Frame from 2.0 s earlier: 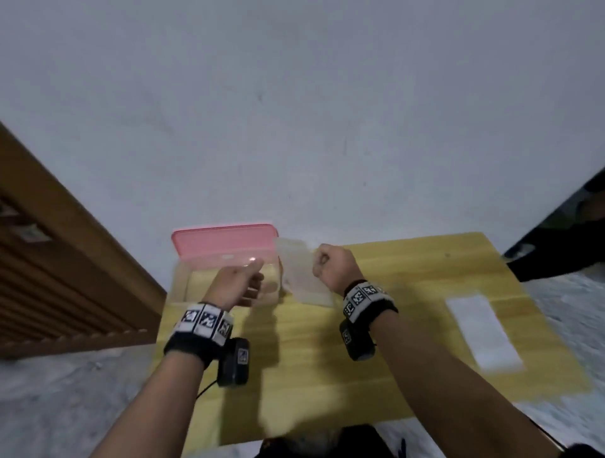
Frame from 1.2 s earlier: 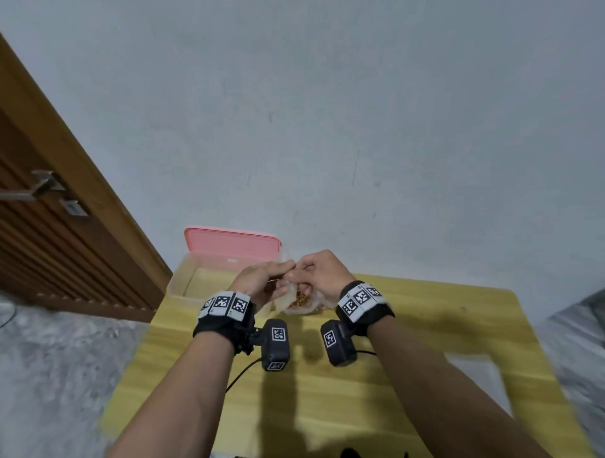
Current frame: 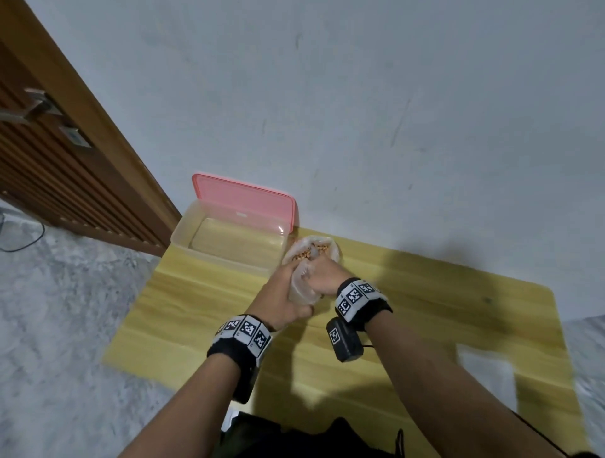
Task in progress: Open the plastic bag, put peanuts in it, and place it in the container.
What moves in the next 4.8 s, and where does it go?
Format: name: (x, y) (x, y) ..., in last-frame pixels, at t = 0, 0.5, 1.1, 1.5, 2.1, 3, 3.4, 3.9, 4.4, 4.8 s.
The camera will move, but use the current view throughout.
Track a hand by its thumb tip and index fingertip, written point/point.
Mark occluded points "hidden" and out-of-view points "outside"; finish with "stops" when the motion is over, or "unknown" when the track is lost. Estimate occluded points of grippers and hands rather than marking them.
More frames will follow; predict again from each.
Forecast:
clear plastic zip bag: (302, 285) (281, 279) (273, 283) (282, 282) (293, 277) (273, 280) (275, 280) (287, 282) (297, 277) (282, 274)
metal spoon: hidden (320, 258) (322, 261) (337, 258) (309, 259) (320, 261) (326, 262) (338, 256) (315, 260) (321, 243)
left hand: (315, 311)/(313, 266) (298, 296)/(273, 260) (289, 301)/(262, 265) (299, 303)/(275, 266) (308, 296)/(289, 261) (286, 302)/(268, 266) (286, 302)/(269, 267) (297, 305)/(281, 269) (308, 299)/(292, 263) (295, 296)/(277, 261)
right hand: (298, 277)/(303, 283) (329, 264)/(334, 270) (338, 258)/(333, 261) (351, 256)/(351, 258) (320, 249)/(318, 256) (339, 258)/(329, 260) (340, 260)/(339, 264) (357, 252)/(357, 255) (327, 250)/(327, 257) (339, 234)/(339, 239)

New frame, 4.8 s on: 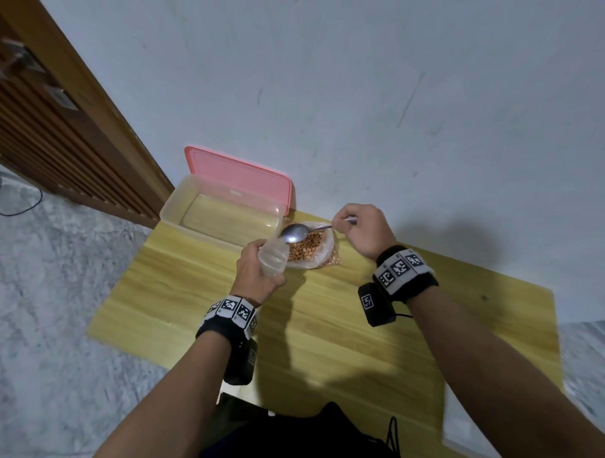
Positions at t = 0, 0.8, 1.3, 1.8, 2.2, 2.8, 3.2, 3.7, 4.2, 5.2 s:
clear plastic zip bag: (272, 259) (270, 265) (273, 268) (282, 264) (282, 263) (273, 263) (279, 262) (284, 268) (287, 271) (286, 249)
metal spoon: (315, 229) (311, 253) (327, 250) (330, 238) (302, 247) (314, 240) (304, 250) hidden hidden (310, 273)
left hand: (285, 282)/(268, 245) (283, 286)/(267, 250) (286, 290)/(271, 254) (291, 289)/(277, 251) (293, 285)/(278, 248) (286, 286)/(268, 250) (302, 272)/(271, 241) (305, 272)/(269, 240) (270, 241)/(269, 245) (273, 223)/(272, 234)
right hand: (335, 221)/(334, 226) (326, 246)/(320, 253) (341, 247)/(339, 251) (351, 234)/(350, 237) (315, 238)/(316, 242) (332, 235)/(332, 228) (316, 236)/(319, 234) (293, 257)/(294, 259) (304, 242)/(306, 243) (299, 223)/(295, 235)

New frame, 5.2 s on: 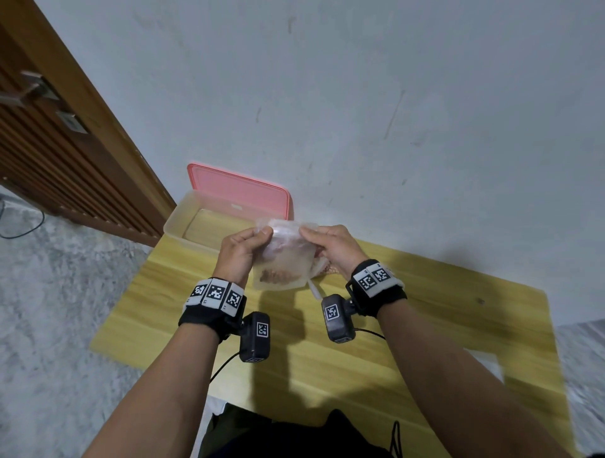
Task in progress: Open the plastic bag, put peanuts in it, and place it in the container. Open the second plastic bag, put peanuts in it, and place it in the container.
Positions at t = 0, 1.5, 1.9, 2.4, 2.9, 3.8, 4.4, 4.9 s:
clear plastic zip bag: (285, 256) (231, 227) (232, 235) (232, 232) (224, 232) stops
left hand: (273, 231)/(272, 242) (194, 219)/(192, 216) (199, 224)/(203, 223) (206, 211)/(206, 202) unknown
right hand: (298, 230)/(294, 241) (251, 227)/(257, 229) (251, 220)/(250, 224) (257, 220)/(259, 224) unknown

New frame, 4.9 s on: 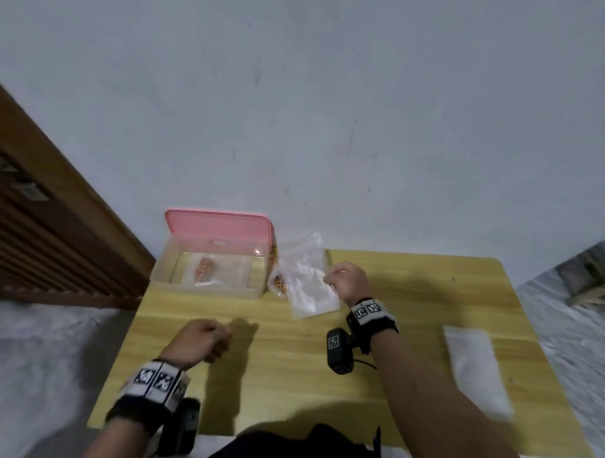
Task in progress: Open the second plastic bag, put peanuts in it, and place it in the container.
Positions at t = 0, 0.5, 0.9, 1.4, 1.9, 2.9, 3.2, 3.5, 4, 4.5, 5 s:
clear plastic zip bag: hidden (276, 285) (275, 308) (267, 296) (260, 292) (252, 293) (252, 293) (248, 297) (256, 298) (255, 294) (247, 292)
metal spoon: hidden hidden hidden hidden hidden (297, 275) (293, 286) (299, 285) (306, 274) (271, 276) (291, 258)

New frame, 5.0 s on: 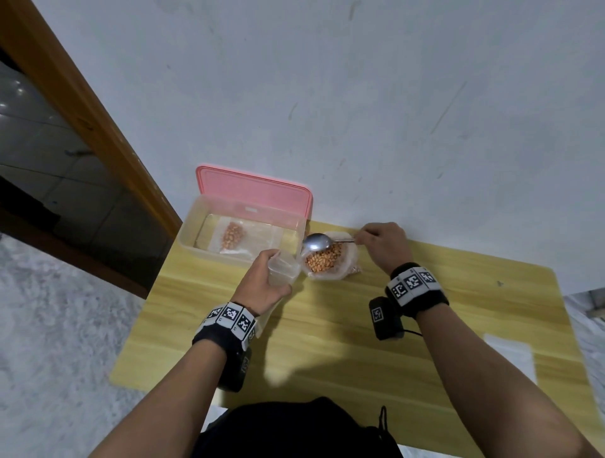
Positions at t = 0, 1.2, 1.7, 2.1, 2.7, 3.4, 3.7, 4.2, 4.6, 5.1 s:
metal spoon: (335, 242) (348, 265) (337, 255) (309, 261) (339, 257) (346, 271) (355, 267) (325, 259) (316, 252) (334, 259)
right hand: (359, 236)/(356, 245) (365, 264)/(361, 273) (358, 247)/(356, 254) (323, 255)/(319, 263) (356, 258)/(352, 263) (354, 270)/(348, 269) (367, 264)/(363, 271) (348, 250)/(347, 258) (341, 243)/(337, 251) (344, 261)/(346, 254)

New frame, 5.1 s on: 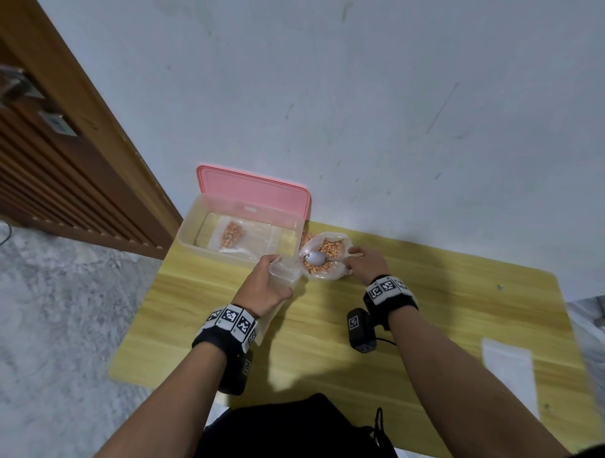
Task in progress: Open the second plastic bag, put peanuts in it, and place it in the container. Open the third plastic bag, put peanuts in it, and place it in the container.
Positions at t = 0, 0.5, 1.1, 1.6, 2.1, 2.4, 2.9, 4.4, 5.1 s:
clear plastic zip bag: (284, 275) (295, 279) (327, 295) (307, 269) (277, 247) (268, 234) (250, 235) (244, 238) (244, 238)
metal spoon: (331, 259) hidden hidden hidden hidden hidden (347, 264) stops
left hand: (290, 294)/(279, 258) (307, 301)/(288, 262) (307, 279)/(308, 280) (293, 248)/(288, 254) (271, 231)/(260, 236) (242, 247)/(238, 241) (211, 230)/(209, 219) unknown
right hand: (341, 262)/(344, 255) (302, 269)/(306, 263) (334, 277)/(333, 267) (314, 247)/(320, 248) (283, 236)/(297, 241) (270, 216)/(273, 215) (271, 229)/(273, 227) unknown

